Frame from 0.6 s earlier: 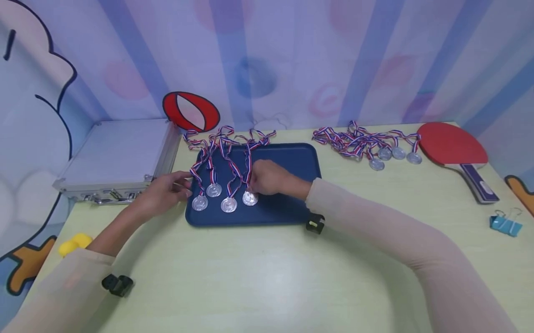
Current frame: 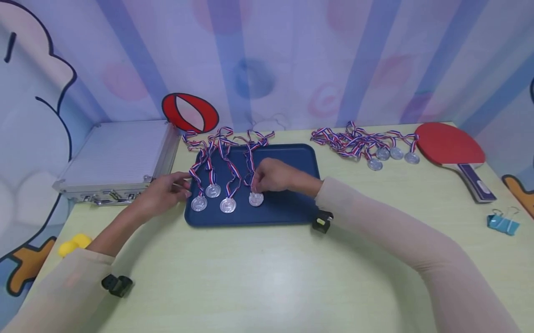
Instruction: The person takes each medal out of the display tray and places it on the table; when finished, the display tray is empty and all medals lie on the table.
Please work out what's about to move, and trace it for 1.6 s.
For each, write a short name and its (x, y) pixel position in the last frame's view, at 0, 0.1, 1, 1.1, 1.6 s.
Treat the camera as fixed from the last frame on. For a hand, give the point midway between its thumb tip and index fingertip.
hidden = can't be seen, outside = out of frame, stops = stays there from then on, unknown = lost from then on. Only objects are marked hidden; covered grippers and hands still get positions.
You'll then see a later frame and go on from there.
silver medal with striped ribbon: (256, 198) (256, 200) (277, 174) (283, 164) (314, 126)
right hand: (256, 189) (257, 189) (276, 165) (282, 156) (311, 121)

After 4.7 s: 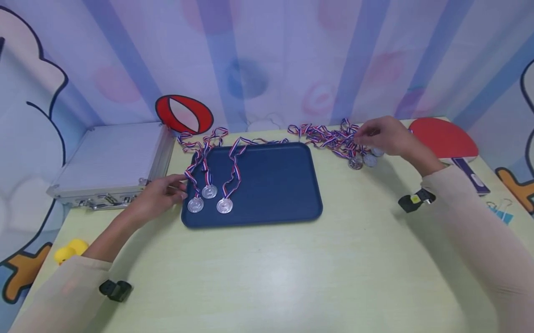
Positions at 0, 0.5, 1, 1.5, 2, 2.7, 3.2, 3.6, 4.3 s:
silver medal with striped ribbon: (224, 205) (224, 205) (224, 205) (224, 205) (223, 207) (227, 204) (233, 203) (249, 186) (302, 132)
right hand: (348, 143) (307, 152) (260, 189) (236, 199) (231, 196) (230, 192) (237, 190) (251, 174) (300, 124)

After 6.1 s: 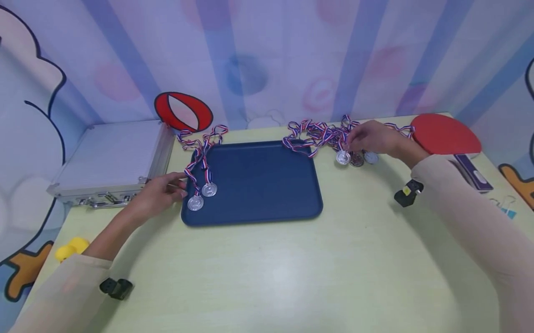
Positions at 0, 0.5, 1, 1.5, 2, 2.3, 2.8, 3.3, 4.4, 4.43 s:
silver medal with striped ribbon: (343, 157) (348, 173) (349, 179) stops
right hand: (342, 149) (346, 162) (344, 168) (348, 156) (330, 148) (290, 160) (238, 184) (219, 178) stops

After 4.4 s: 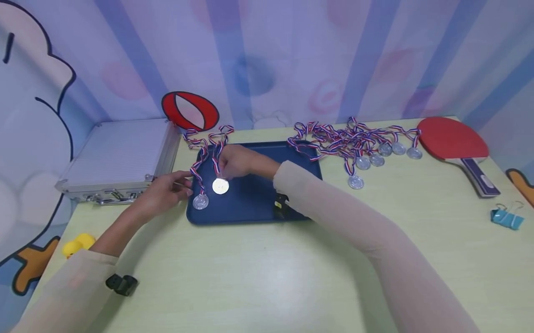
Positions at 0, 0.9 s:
silver medal with striped ribbon: (220, 186) (258, 146)
right hand: (226, 176) (262, 141)

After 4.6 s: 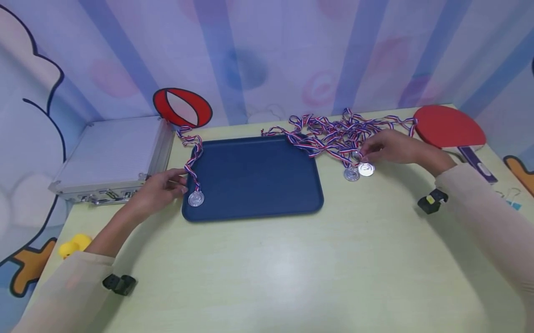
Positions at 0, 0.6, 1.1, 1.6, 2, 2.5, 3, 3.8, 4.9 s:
right hand: (355, 160) (352, 160) (350, 160) (353, 163) (356, 161) (355, 162) (349, 157) (236, 173) (202, 187)

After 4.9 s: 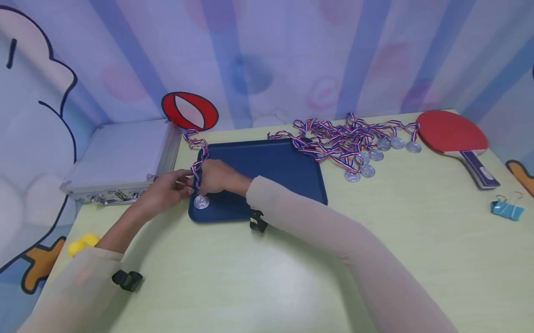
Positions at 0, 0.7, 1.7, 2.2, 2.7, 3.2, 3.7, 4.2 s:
silver medal with striped ribbon: (201, 202) (215, 190) (283, 149) (314, 147) (336, 168) (339, 175) stops
right hand: (209, 189) (218, 180) (283, 141) (312, 140) (333, 157) (335, 165) (334, 167) (332, 169)

